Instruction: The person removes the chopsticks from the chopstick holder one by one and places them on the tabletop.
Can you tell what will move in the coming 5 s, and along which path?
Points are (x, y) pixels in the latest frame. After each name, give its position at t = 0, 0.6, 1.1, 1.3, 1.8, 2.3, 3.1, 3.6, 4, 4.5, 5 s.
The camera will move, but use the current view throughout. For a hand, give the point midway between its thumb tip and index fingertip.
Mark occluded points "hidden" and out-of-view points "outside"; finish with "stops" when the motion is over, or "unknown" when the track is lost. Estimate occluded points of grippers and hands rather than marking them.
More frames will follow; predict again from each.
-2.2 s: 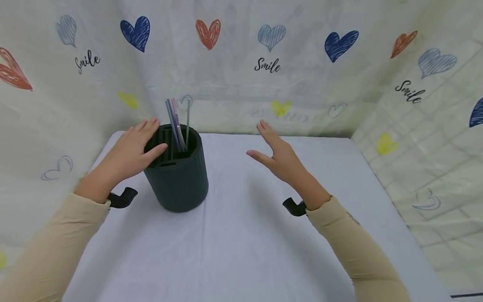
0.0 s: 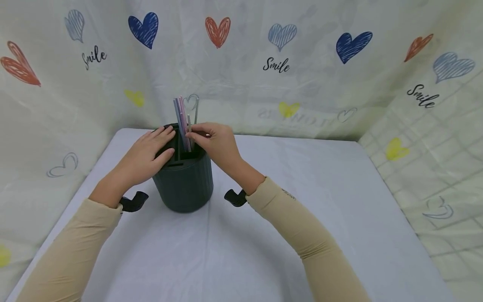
pale green chopstick: (189, 134) (212, 95) (247, 114) (242, 142) (232, 176) (230, 189) (228, 196) stops
pale green chopstick: (195, 120) (195, 120) (195, 120) (195, 120) (195, 120) (195, 120) (195, 120) (195, 120) (195, 120) (194, 125) (208, 97)
right hand: (193, 132) (222, 83) (261, 91) (251, 118) (240, 151) (237, 166) (237, 167) (222, 117) (204, 110) (198, 105) (218, 64)

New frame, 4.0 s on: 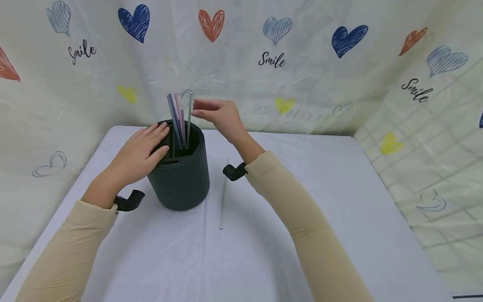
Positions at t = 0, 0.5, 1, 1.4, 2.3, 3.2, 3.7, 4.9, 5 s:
pale green chopstick: (189, 122) (188, 122) (202, 92) (250, 62) (246, 165) (241, 188) stops
right hand: (199, 106) (192, 101) (213, 58) (277, 22) (255, 128) (247, 158) (248, 161) (217, 125) (212, 123)

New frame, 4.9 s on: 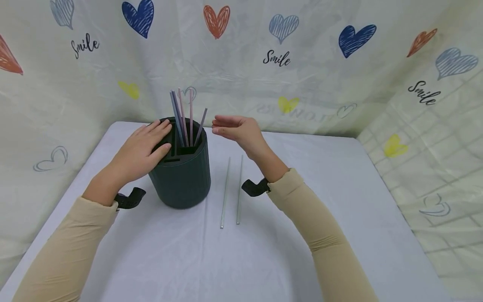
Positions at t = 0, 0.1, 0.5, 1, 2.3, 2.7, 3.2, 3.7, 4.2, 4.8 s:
purple chopstick: (201, 127) (201, 127) (201, 126) (203, 121) (266, 129) (265, 160) (260, 181) (257, 187) (256, 189) (251, 190)
right hand: (220, 123) (215, 122) (203, 123) (204, 116) (278, 99) (273, 134) (267, 154) (263, 163) stops

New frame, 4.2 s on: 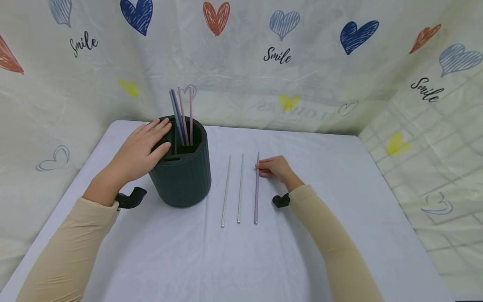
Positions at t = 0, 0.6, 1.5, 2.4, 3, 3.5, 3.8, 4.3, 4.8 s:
pink chopstick: (191, 117) (191, 117) (191, 117) (191, 116) (193, 110) (208, 93) (252, 66) (275, 126) (271, 165)
right hand: (263, 165) (265, 165) (234, 123) (197, 106) (197, 97) (223, 68) (273, 39) (289, 97) (280, 140)

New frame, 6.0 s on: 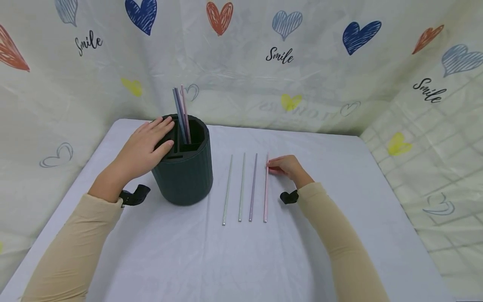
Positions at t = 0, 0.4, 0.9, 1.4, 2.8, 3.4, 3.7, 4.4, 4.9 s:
pink chopstick: (186, 113) (186, 113) (186, 113) (186, 113) (191, 97) (232, 74) (267, 105) (283, 166) (279, 184)
right hand: (274, 163) (272, 153) (242, 125) (212, 107) (195, 81) (247, 52) (294, 67) (290, 141) (286, 159)

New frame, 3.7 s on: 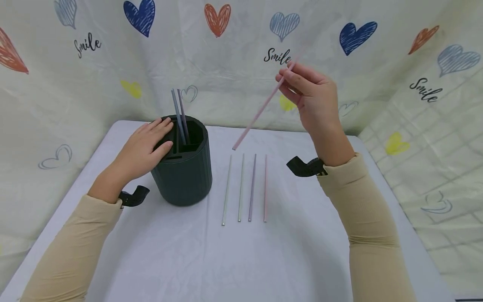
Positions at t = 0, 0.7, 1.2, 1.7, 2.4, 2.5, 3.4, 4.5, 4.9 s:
pink chopstick: (264, 105) (281, 166) (277, 184) (276, 187) stops
purple chopstick: (183, 115) (183, 115) (183, 115) (183, 115) (183, 115) (183, 115) (183, 115) (199, 87) (231, 74)
right hand: (290, 68) (289, 141) (285, 159) (283, 165) (268, 144) (259, 139) (195, 106) (205, 67) (246, 50)

